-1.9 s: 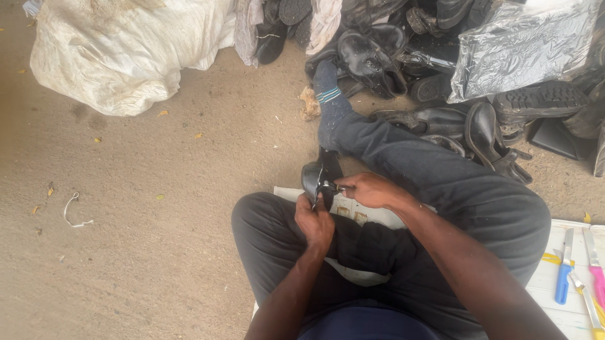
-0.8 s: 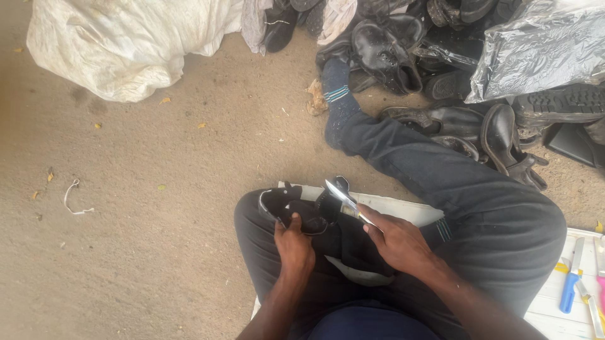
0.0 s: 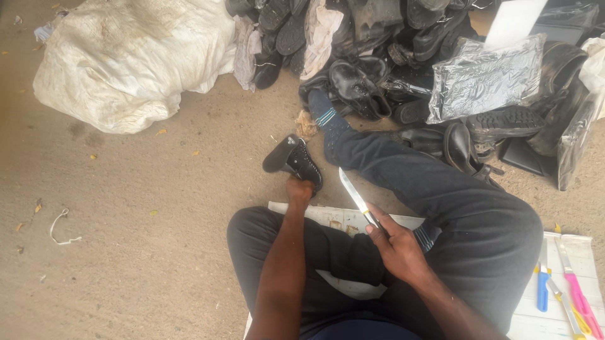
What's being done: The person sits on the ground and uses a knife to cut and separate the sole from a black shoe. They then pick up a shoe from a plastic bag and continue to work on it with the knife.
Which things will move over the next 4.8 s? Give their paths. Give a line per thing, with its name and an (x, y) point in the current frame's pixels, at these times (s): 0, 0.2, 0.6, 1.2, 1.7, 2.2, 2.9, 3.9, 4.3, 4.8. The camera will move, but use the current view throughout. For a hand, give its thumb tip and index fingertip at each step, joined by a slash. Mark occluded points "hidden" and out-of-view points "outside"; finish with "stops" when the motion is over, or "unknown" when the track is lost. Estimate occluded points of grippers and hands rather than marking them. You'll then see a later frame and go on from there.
knife with yellow-collared handle: (364, 209) (355, 210) (347, 195) (321, 198) (304, 186) (299, 182) (303, 185) (331, 191) (335, 195) (339, 189)
black shoe sole: (306, 168) (314, 169) (319, 166) (316, 165) (314, 163) (312, 163) stops
black shoe upper: (291, 159) (308, 160) (301, 162) (283, 178) (282, 176) (278, 177) (273, 176) (272, 141) (277, 141) (270, 144)
grey insole: (278, 156) (281, 151) (278, 142) (278, 142) (278, 142) (278, 142) (278, 142) (278, 142) (290, 127) (269, 128)
left hand: (314, 178)/(309, 165) (317, 181)/(314, 176) (308, 169)/(305, 170) (295, 176)/(292, 182) (295, 187)/(293, 191) (286, 180)/(291, 182) (280, 173)/(282, 169) (283, 147)/(266, 129) (280, 146)/(274, 139) (279, 143)/(271, 145)
right hand: (369, 226)/(369, 202) (362, 228)/(361, 205) (349, 206)/(349, 187) (324, 208)/(323, 192) (310, 195)/(305, 178) (308, 194)/(301, 171) (303, 196)/(302, 172) (333, 206)/(333, 185) (336, 209)/(337, 190) (340, 202)/(345, 186)

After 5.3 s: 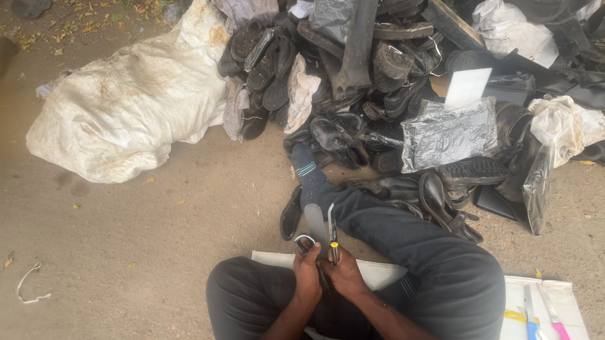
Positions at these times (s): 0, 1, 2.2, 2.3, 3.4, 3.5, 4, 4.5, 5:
knife with yellow-collared handle: (334, 240) hidden (363, 224) (366, 218) (392, 202) (388, 203) (376, 212) (343, 223) (292, 204)
black lace-up shoe: hidden hidden hidden hidden (268, 220) (266, 219) (285, 211) (249, 213) (239, 220)
thin whitish plastic bag: (300, 93) (300, 93) (300, 93) (300, 93) (245, 182) (224, 189) (248, 190) (243, 185) (240, 181)
left hand: (316, 244)/(314, 239) (295, 225)/(291, 216) (298, 160)/(293, 149) (323, 165)/(319, 155) (266, 242)/(265, 233) (271, 239)/(271, 228) (271, 241)/(274, 241) (236, 237)/(232, 241) (259, 186)/(256, 190)
right hand: (320, 262)/(324, 257) (560, 221)/(568, 207) (362, 235)/(375, 240) (363, 227)/(375, 236) (380, 214)/(383, 227) (376, 215)/(381, 229) (374, 228)/(380, 233) (350, 235)/(350, 222) (291, 206)/(294, 208)

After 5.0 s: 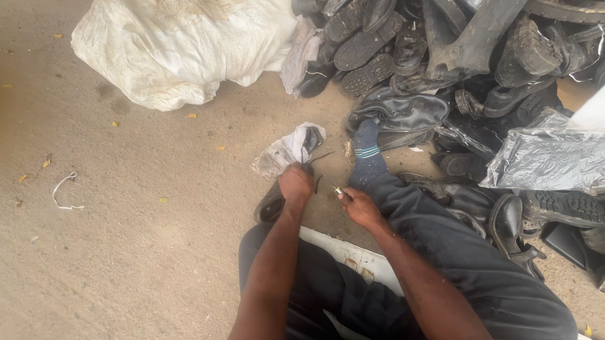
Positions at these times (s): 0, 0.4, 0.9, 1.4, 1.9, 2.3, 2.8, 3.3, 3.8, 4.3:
knife with yellow-collared handle: (337, 191) (314, 183) (339, 189) (351, 213) (319, 182) (399, 171) (348, 192) (377, 181) (385, 191) (376, 192)
black lace-up shoe: (280, 195) (278, 196) (272, 196) (277, 199) (274, 198) (291, 192) (292, 195) (285, 199) stops
thin whitish plastic bag: (288, 150) (294, 154) (307, 154) (325, 163) (322, 156) (322, 156) (336, 186) (341, 199) (342, 198) (338, 195)
glossy black shoe: (311, 139) (317, 156) (326, 169) (326, 185) (318, 175) (318, 175) (339, 209) (343, 211) (338, 203) (333, 201)
left hand: (308, 162)/(302, 164) (302, 177)/(301, 179) (308, 173)/(307, 177) (302, 177)/(304, 173) (306, 170)/(305, 170) (290, 166)/(286, 163) (288, 208)/(280, 204) (339, 223)/(343, 203) (338, 211)/(334, 198) (335, 205)/(331, 197)
right hand: (337, 193)/(338, 194) (312, 184)/(313, 183) (342, 194)/(341, 191) (355, 216)/(352, 216) (316, 189)/(314, 189) (393, 188)/(393, 183) (347, 199)/(357, 199) (360, 193)/(361, 197) (364, 205)/(367, 210) (364, 198)/(363, 199)

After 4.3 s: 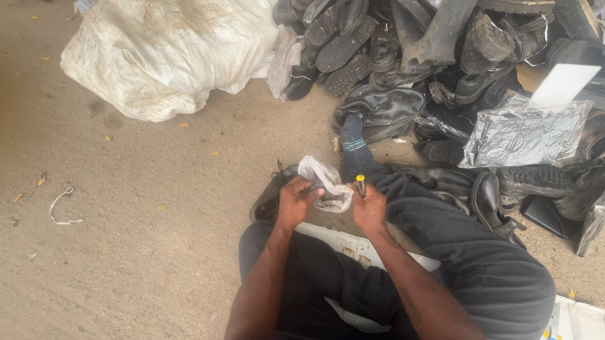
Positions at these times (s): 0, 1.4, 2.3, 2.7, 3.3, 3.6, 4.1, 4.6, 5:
knife with yellow-collared handle: (360, 178) (357, 167) (368, 188) (557, 201) (376, 204) (360, 208) (356, 206) (422, 195) (390, 206)
thin whitish plastic bag: (326, 185) (327, 196) (344, 226) (370, 179) (329, 220) (322, 215) (319, 204) (316, 198) (339, 212)
glossy black shoe: (321, 189) (322, 187) (354, 201) (456, 171) (339, 198) (347, 206) (340, 202) (379, 200) (369, 192)
left hand: (323, 192)/(319, 186) (300, 181)/(303, 180) (327, 213)/(328, 207) (288, 178)/(288, 172) (327, 186)/(325, 191) (343, 202)/(334, 202) (311, 187)/(316, 185) (276, 175)/(275, 171) (356, 203)/(350, 205)
right hand: (349, 184)/(349, 186) (357, 176)/(364, 177) (356, 215)/(363, 179) (467, 191)/(500, 169) (357, 222)/(365, 209) (349, 226)/(360, 208) (347, 217)/(351, 219) (409, 212)/(406, 208) (385, 211)/(389, 218)

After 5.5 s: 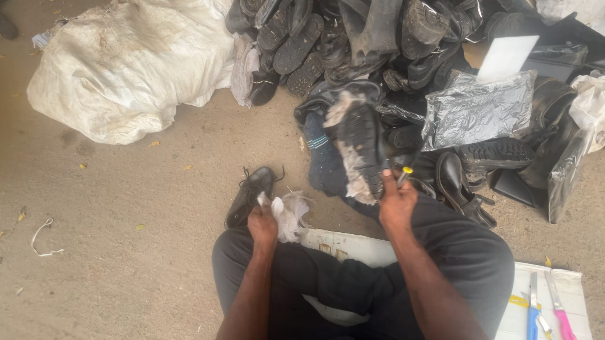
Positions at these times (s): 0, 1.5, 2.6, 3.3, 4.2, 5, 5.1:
knife with yellow-collared handle: (407, 170) hidden (354, 238) (337, 225) (313, 192) (310, 195) (308, 194)
glossy black shoe: (363, 151) (312, 196) (287, 198) (292, 182) (304, 177) (299, 179) (299, 178)
left hand: (275, 198)/(279, 207) (322, 196)/(296, 191) (293, 216)/(278, 210) (289, 194)/(287, 190) (304, 192)/(299, 192) (298, 203)/(300, 199) (297, 204)/(300, 196)
right hand: (382, 173)/(379, 173) (536, 191)/(547, 184) (361, 257)/(357, 259) (343, 235)/(341, 243) (320, 198)/(324, 197) (318, 204)/(325, 204) (315, 203)/(321, 201)

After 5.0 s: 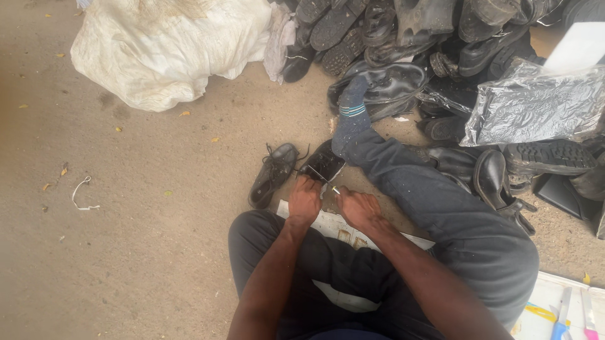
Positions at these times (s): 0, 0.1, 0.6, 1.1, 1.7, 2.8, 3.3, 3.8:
knife with yellow-collared handle: (330, 185) (328, 184) (332, 191) (334, 195) (330, 192) (333, 197) (330, 199) (329, 214)
right hand: (337, 195)/(344, 196) (334, 193)/(340, 192) (337, 200)/(344, 200) (338, 205)/(345, 206) (332, 196)/(336, 201) (338, 198)/(331, 209) (334, 201)/(327, 212) (335, 223)/(328, 232)

